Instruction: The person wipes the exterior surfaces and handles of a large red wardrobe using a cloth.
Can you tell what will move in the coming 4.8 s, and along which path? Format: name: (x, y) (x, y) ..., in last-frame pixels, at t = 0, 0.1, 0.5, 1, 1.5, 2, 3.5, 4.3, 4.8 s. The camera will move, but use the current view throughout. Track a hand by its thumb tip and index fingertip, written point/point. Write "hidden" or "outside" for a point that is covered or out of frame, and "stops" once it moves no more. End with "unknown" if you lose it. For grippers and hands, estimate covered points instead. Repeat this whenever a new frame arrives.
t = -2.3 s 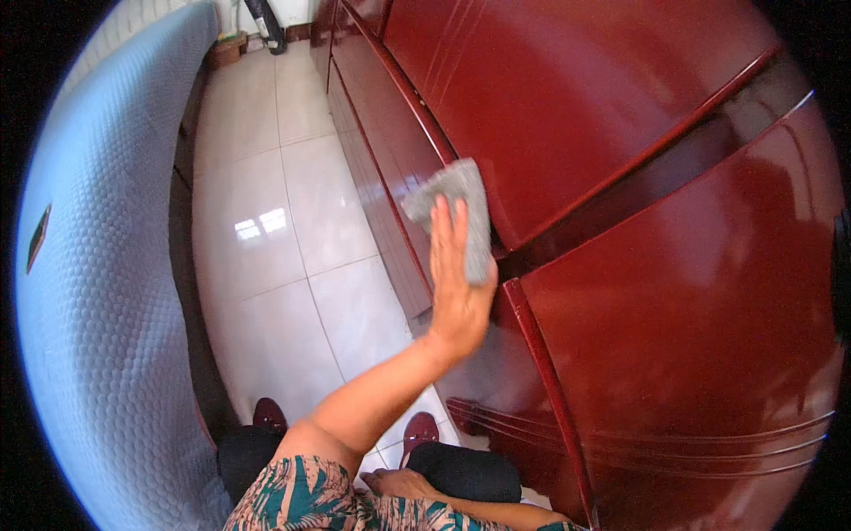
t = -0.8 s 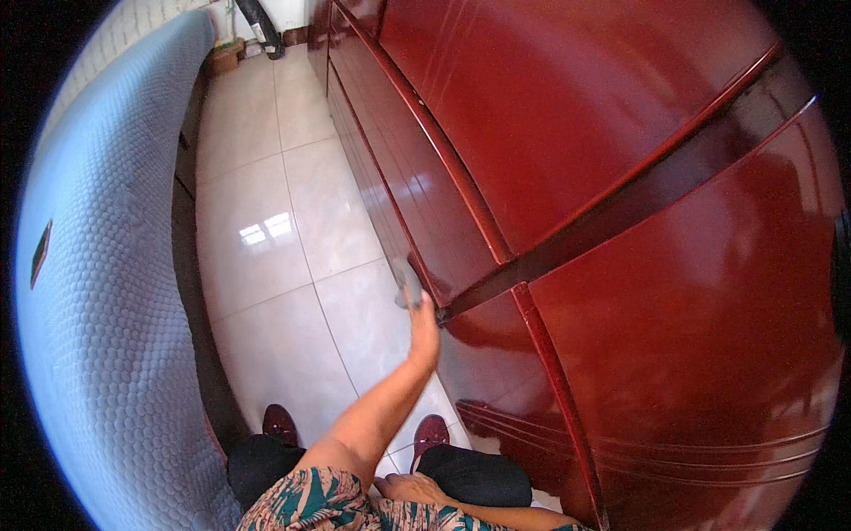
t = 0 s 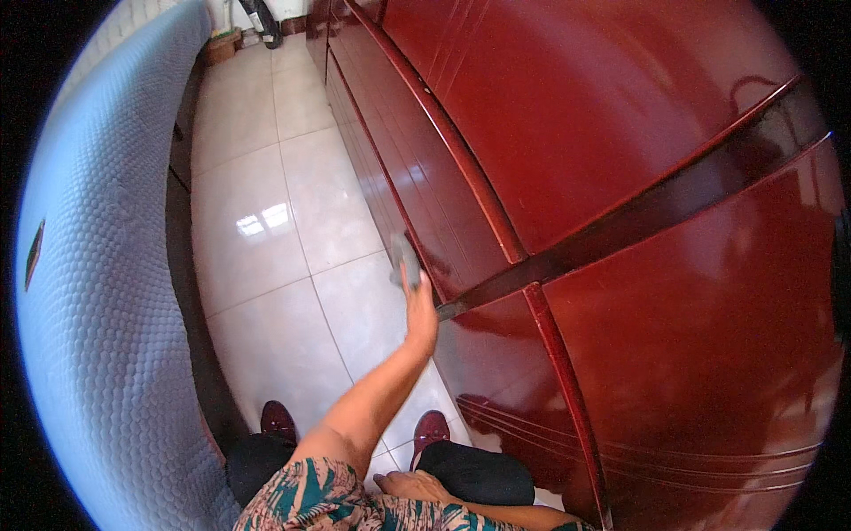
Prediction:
gray cleaning cloth: (404, 260) (379, 226) (374, 229) (422, 298) (293, 351) (245, 397) (334, 384) (499, 198) hidden
left hand: (420, 272)/(413, 266) (401, 234)/(406, 234) (383, 229)/(394, 237) (431, 305)/(430, 304) (280, 327)/(293, 337) (208, 373)/(238, 377) (324, 387)/(321, 334) (524, 252)/(505, 170) outside
right hand: (382, 497)/(381, 486) (383, 496)/(381, 486) (383, 496)/(379, 487) (369, 497)/(364, 477) (359, 489)/(363, 473) (287, 375)/(262, 353) (354, 370)/(349, 350) (410, 381)/(413, 366) (402, 383)/(406, 369)

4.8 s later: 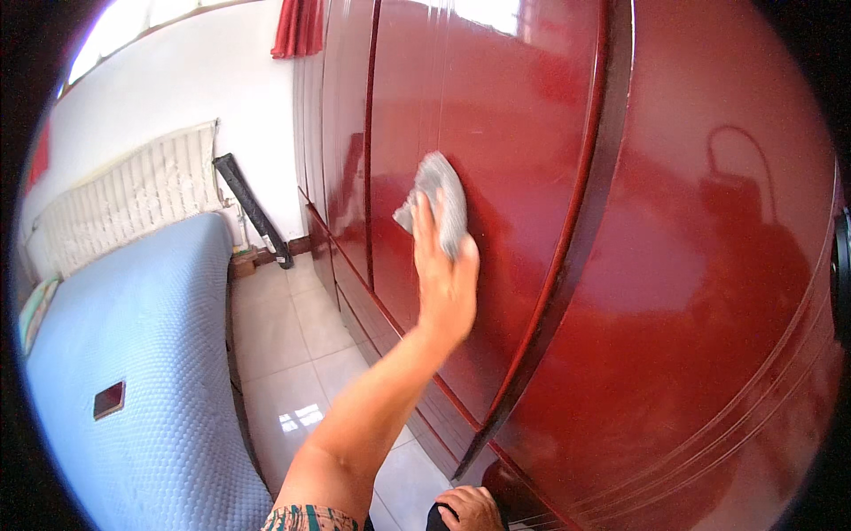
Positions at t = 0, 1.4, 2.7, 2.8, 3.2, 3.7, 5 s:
gray cleaning cloth: (437, 203) (495, 381) (451, 379) (493, 417) (423, 295) (478, 376) (397, 327)
left hand: (477, 252)/(441, 206) (515, 416)/(492, 370) (482, 412)/(456, 369) (513, 449)/(497, 406) (451, 329)/(423, 294) (507, 411)/(478, 369) (400, 344)/(398, 323)
right hand: (443, 511)/(444, 502) (444, 508)/(447, 502) (448, 514)/(449, 507) (449, 513)/(450, 505) (448, 508)/(448, 502) (447, 513)/(447, 504) (462, 515)/(461, 506)

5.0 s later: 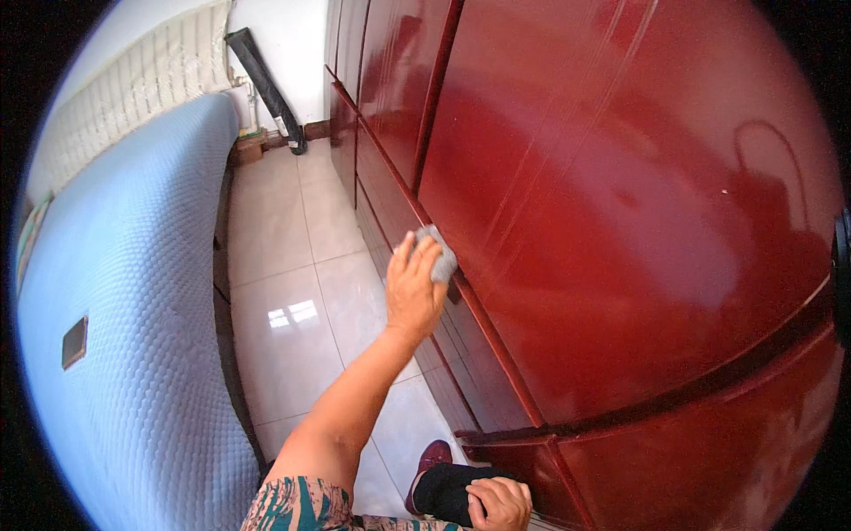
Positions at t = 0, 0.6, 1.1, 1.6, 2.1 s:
gray cleaning cloth: (433, 252) (404, 243) (429, 292) (398, 292) (428, 386)
left hand: (433, 275)/(436, 247) (422, 260)/(404, 241) (456, 311)/(427, 288) (396, 299)/(391, 293) (432, 381)/(423, 377)

